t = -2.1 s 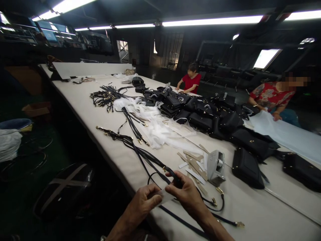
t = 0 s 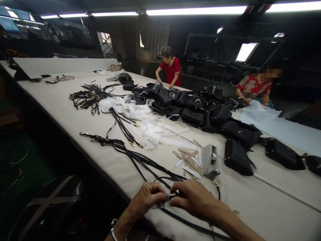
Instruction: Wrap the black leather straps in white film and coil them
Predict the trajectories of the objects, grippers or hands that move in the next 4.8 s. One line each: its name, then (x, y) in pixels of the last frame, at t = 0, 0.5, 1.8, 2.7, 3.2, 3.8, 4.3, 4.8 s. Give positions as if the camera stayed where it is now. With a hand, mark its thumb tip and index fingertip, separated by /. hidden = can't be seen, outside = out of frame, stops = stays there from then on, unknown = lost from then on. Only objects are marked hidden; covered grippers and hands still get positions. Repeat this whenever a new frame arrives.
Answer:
black leather strap with gold clasps: (174, 196) (169, 199) (172, 205) (164, 199) (172, 199) (177, 208) (174, 229) (153, 238)
white film sleeve: (165, 200) (159, 206) (163, 204) (157, 201) (151, 213) (160, 216) outside outside
left hand: (168, 197)/(167, 200) (166, 200)/(168, 199) (164, 205)/(165, 204) (161, 195)/(160, 198) (161, 208)/(163, 207) (171, 214)/(169, 213) (153, 223)/(153, 240) outside
right hand: (174, 200)/(174, 199) (173, 199)/(172, 201) (182, 215)/(179, 210) (169, 203)/(170, 209) (172, 199)/(175, 204) (183, 210)/(185, 217) (193, 226)/(196, 231) (183, 232)/(190, 232)

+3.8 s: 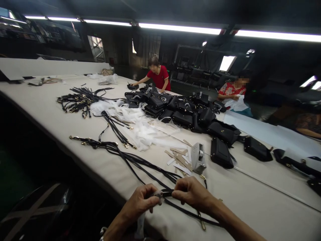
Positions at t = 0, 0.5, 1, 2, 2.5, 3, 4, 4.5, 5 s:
black leather strap with gold clasps: (167, 194) (164, 211) (146, 214) outside hidden hidden hidden hidden outside
white film sleeve: (153, 203) (142, 227) outside hidden hidden hidden hidden hidden outside
left hand: (162, 199)/(161, 200) (146, 208)/(146, 224) (111, 221)/(109, 238) unknown
right hand: (173, 195)/(174, 201) (180, 206)/(183, 211) (170, 203)/(177, 206) (61, 220)/(106, 200) unknown

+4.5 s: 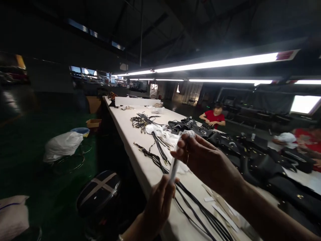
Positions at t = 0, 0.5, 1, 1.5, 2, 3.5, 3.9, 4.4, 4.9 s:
black leather strap with gold clasps: (178, 154) (174, 194) (194, 171) (191, 195) (209, 177) (198, 183) (198, 205) (213, 237) outside
white film sleeve: (177, 159) (171, 194) (191, 175) (190, 195) (207, 180) (198, 183) (198, 205) (214, 236) (209, 240)
left hand: (175, 188)/(175, 181) (169, 196)/(167, 194) (185, 189)/(189, 198) (187, 190)/(183, 191) (198, 194)/(202, 201) (191, 193)/(191, 203) (189, 210)/(188, 208) (199, 238)/outside outside
right hand: (189, 141)/(184, 142) (179, 205)/(180, 211) (193, 165)/(191, 162) (192, 198)/(196, 212) (212, 170)/(210, 167) (190, 190)/(193, 195) (187, 213)/(193, 220) outside outside

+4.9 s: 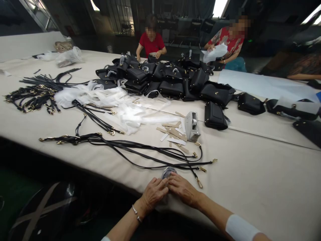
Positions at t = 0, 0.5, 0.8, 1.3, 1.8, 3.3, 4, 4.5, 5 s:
black leather strap with gold clasps: (168, 176) (170, 166) (168, 165) (171, 164) (170, 164) (145, 153) (156, 152) (152, 156) (150, 164)
white film sleeve: (168, 175) (170, 166) (168, 165) (171, 164) (170, 164) (145, 153) (156, 152) (152, 156) (150, 164)
brown and white paper strip: hidden hidden hidden (174, 135) (171, 133) (155, 155) (146, 154) (143, 156) (154, 167)
left hand: (166, 189)/(166, 190) (170, 174)/(172, 177) (170, 173)/(173, 172) (169, 170)/(172, 174) (168, 172)/(172, 173) (140, 159)/(142, 157) (154, 164)/(147, 150) (150, 163)/(150, 161) (149, 174)/(152, 173)
right hand: (171, 188)/(166, 189) (170, 158)/(166, 152) (161, 156)/(158, 148) (172, 144)/(169, 144) (171, 142)/(173, 142) (163, 153)/(163, 157) (155, 154)/(154, 159) (155, 172)/(152, 160) (156, 173)/(154, 165)

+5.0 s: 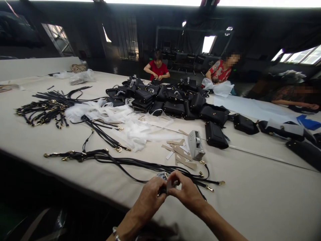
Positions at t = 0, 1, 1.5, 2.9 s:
black leather strap with gold clasps: (164, 182) (184, 200) (200, 202) (187, 163)
white film sleeve: (164, 182) (184, 200) (200, 202) (187, 163)
brown and white paper strip: (169, 185) (183, 194) (197, 192) (184, 163)
left hand: (163, 193)/(166, 192) (183, 200)/(179, 196) (195, 195)/(192, 196) (184, 165)/(180, 167)
right hand: (170, 192)/(169, 183) (187, 192)/(183, 192) (198, 200)/(197, 198) (205, 158)/(204, 163)

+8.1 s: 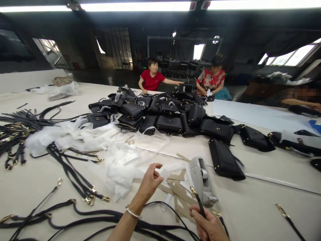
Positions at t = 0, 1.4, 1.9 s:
black leather strap with gold clasps: (200, 204) outside outside
white film sleeve: (158, 174) outside outside
left hand: (161, 178)/(162, 168) outside outside
right hand: (193, 208)/(189, 209) outside outside

